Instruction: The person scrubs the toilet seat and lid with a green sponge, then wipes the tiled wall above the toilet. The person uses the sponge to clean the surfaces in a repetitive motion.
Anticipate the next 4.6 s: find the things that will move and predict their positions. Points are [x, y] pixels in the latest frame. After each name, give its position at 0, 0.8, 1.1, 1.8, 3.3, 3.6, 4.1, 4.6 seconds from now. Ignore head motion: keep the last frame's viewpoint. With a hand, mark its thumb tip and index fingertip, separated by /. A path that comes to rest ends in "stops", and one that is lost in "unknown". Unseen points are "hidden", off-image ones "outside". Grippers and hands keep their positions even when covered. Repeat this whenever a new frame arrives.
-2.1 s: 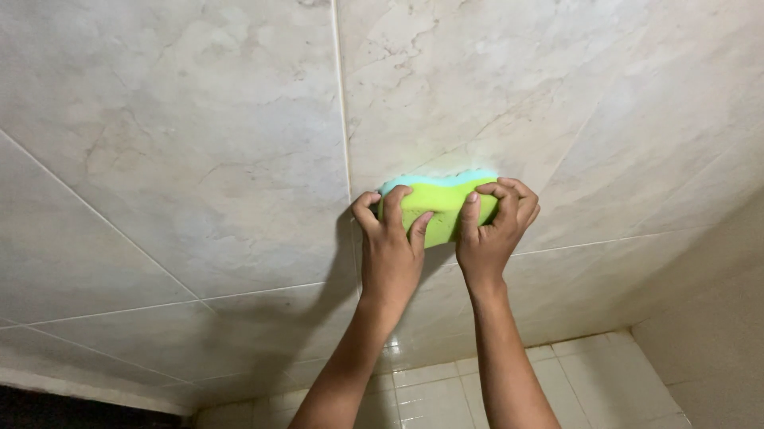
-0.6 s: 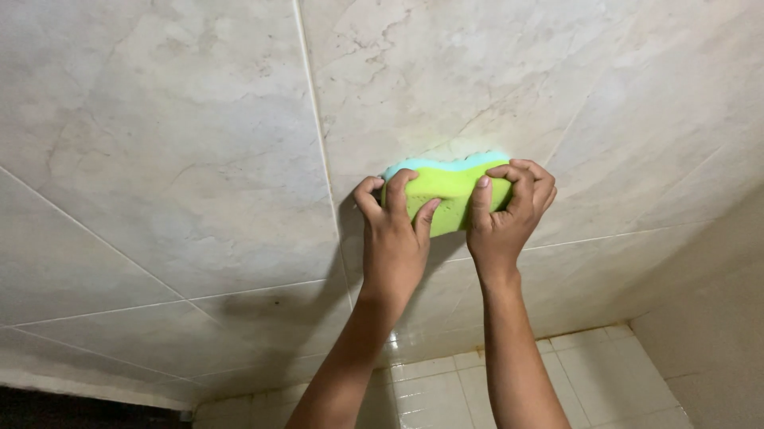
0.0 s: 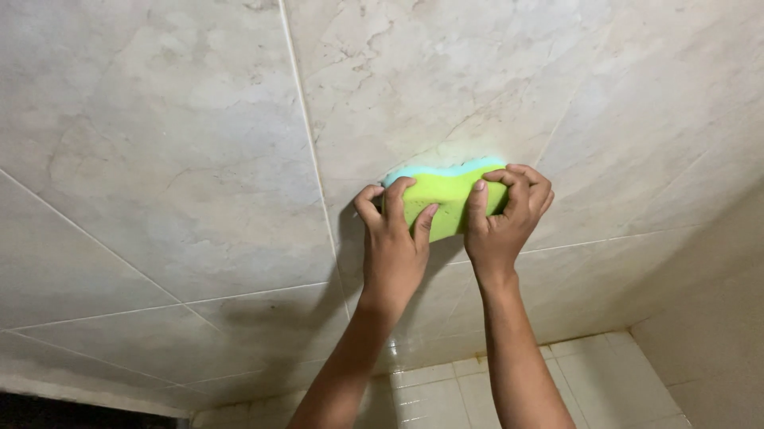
left hand: [432, 210]/[407, 180] [427, 208]/[403, 179] [428, 203]/[404, 174] [417, 203]/[392, 174] [421, 208]/[396, 178] [423, 209]/[398, 181] [418, 211]/[394, 184] [417, 204]/[392, 176]
right hand: [479, 183]/[489, 180] [470, 190]/[482, 181] [471, 183]/[482, 177] [462, 184]/[474, 176] [465, 189]/[475, 182] [468, 186]/[477, 179] [462, 209]/[476, 187] [462, 201]/[476, 179]

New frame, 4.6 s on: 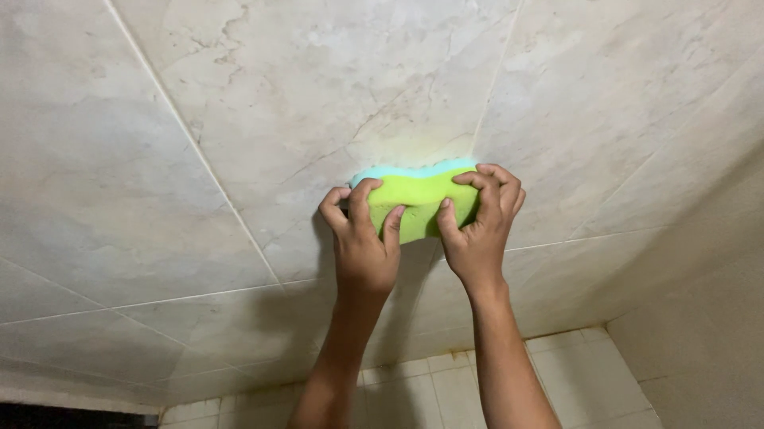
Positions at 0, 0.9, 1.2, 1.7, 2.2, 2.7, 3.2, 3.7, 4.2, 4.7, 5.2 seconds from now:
green and blue sponge: [415, 200] [430, 191] [433, 197] [443, 189] [444, 196] [459, 181] [456, 187] [466, 179] [466, 184] [475, 177] [474, 184]
left hand: [399, 209]/[372, 181] [415, 198]/[387, 168] [418, 207]/[395, 179] [428, 196]/[402, 165] [430, 205]/[405, 175] [444, 192]/[418, 158] [441, 200]/[418, 167] [451, 190]/[429, 156] [450, 196]/[427, 164] [462, 188]/[440, 154] [461, 197]/[437, 164]
right hand: [445, 205]/[459, 182] [461, 190]/[474, 169] [463, 199]/[475, 181] [474, 190]/[487, 172] [474, 199]/[487, 180] [492, 181]/[507, 161] [485, 190]/[500, 173] [500, 177]/[512, 158] [497, 185]/[511, 167] [513, 175]/[527, 155] [507, 184]/[521, 167]

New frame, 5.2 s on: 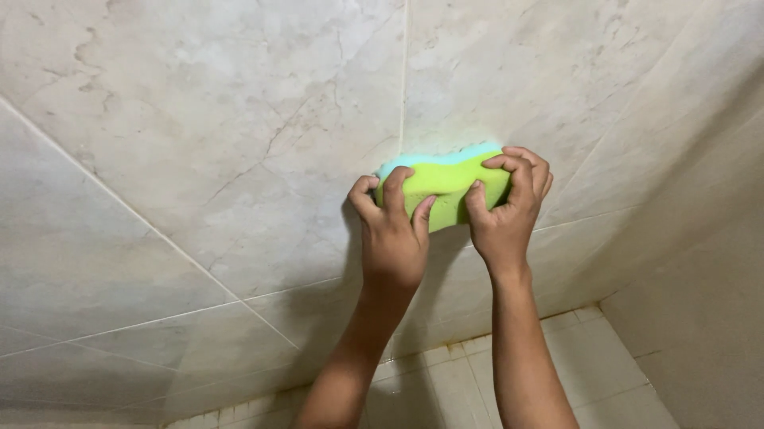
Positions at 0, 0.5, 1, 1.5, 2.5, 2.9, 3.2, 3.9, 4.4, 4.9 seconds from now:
green and blue sponge: [443, 187] [457, 168] [457, 177] [464, 171] [465, 168] [466, 171] [467, 183] [473, 164] [458, 161] [463, 178]
left hand: [430, 200]/[403, 169] [445, 181]/[417, 147] [447, 189]/[419, 156] [453, 184]/[424, 149] [454, 183]/[426, 147] [454, 190]/[426, 151] [453, 201]/[431, 165] [458, 186]/[440, 147] [440, 183]/[423, 145] [449, 195]/[433, 159]
right hand: [477, 185]/[489, 166] [494, 165]/[506, 145] [493, 175]/[506, 156] [501, 165]/[514, 145] [506, 164]/[518, 142] [508, 170]/[520, 149] [509, 183]/[518, 165] [520, 158]/[515, 141] [504, 159]/[494, 145] [505, 176]/[500, 159]

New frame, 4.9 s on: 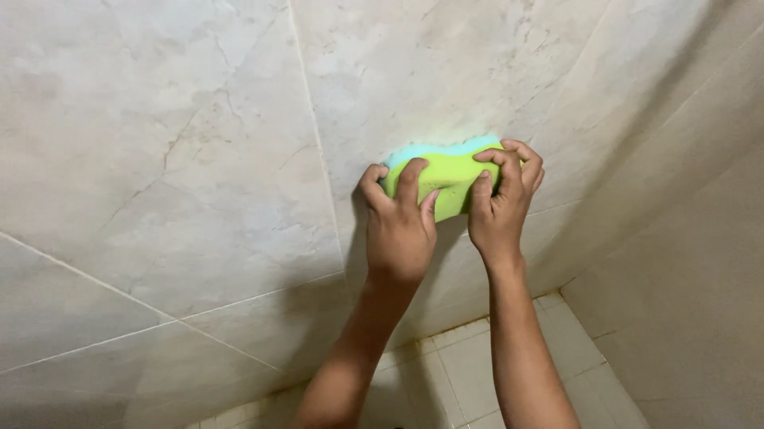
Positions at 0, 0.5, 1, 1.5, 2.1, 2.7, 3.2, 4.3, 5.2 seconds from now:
green and blue sponge: [446, 178] [436, 184] [438, 195] [455, 193] [455, 199] [465, 196] [463, 197] [465, 211] [463, 235]
left hand: [434, 194]/[419, 161] [428, 204]/[412, 170] [427, 213]/[409, 181] [436, 208]/[419, 179] [439, 215]/[420, 187] [449, 213]/[432, 183] [449, 213]/[432, 184] [449, 228]/[439, 198] [450, 252]/[439, 227]
right hand: [485, 174]/[480, 159] [474, 183]/[472, 168] [477, 194]/[473, 179] [481, 200]/[486, 174] [481, 204]/[488, 181] [491, 202]/[498, 181] [488, 205]/[495, 184] [490, 223]/[495, 203] [486, 243]/[492, 224]

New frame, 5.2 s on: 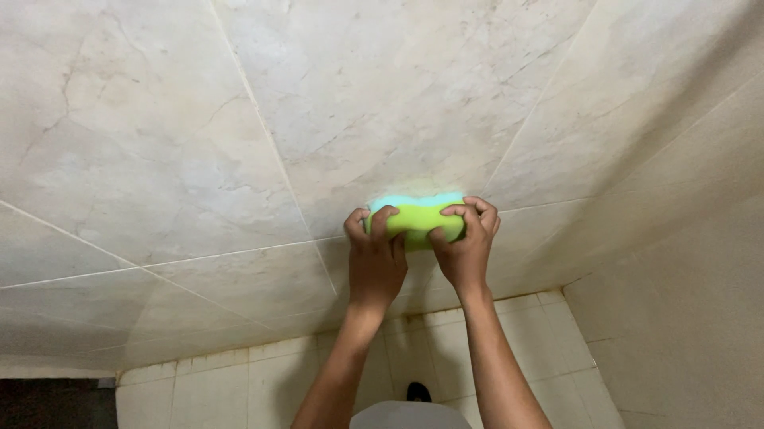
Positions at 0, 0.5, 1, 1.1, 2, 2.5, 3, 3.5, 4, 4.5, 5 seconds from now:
green and blue sponge: [415, 220] [412, 224] [408, 220] [404, 222] [401, 224] [393, 226] [391, 225] [383, 223] [379, 222] [375, 226] [372, 223]
left hand: [400, 234]/[390, 211] [396, 239]/[386, 215] [388, 234]/[380, 210] [384, 239]/[375, 214] [382, 238]/[372, 214] [378, 242]/[365, 217] [372, 239]/[360, 217] [359, 241]/[346, 217] [356, 236]/[344, 211] [353, 243]/[338, 219] [346, 238]/[332, 214]
right hand: [438, 231]/[445, 215] [433, 234]/[441, 219] [427, 230]/[437, 215] [423, 233]/[432, 218] [419, 235]/[428, 221] [416, 238]/[424, 222] [410, 237]/[419, 221] [405, 237]/[411, 218] [404, 234]/[408, 212] [398, 239]/[403, 219] [392, 237]/[398, 216]

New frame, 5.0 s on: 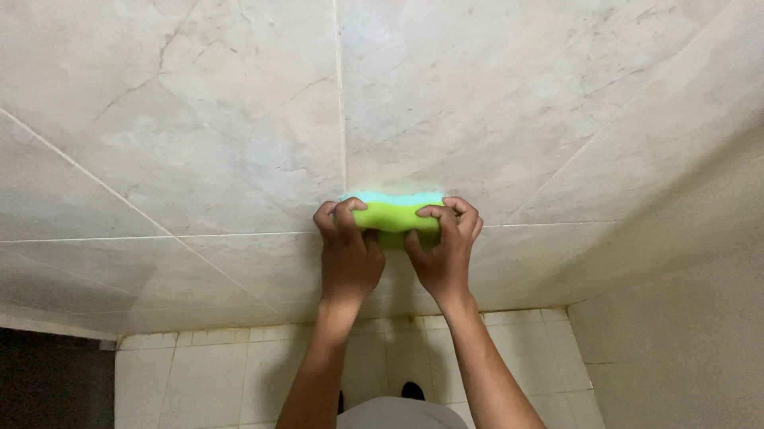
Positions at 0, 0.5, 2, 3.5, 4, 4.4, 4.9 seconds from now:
green and blue sponge: [395, 217] [386, 226] [375, 222] [355, 233] [345, 232] [345, 232] [360, 236]
left hand: [367, 230]/[357, 204] [357, 240]/[347, 214] [347, 237]/[340, 208] [334, 249]/[325, 225] [328, 247]/[317, 222] [325, 247]/[316, 221] [336, 251]/[331, 225]
right hand: [413, 234]/[422, 213] [402, 243]/[410, 223] [395, 242]/[404, 222] [376, 247]/[380, 231] [368, 246]/[374, 230] [365, 247]/[372, 231] [378, 250]/[385, 235]

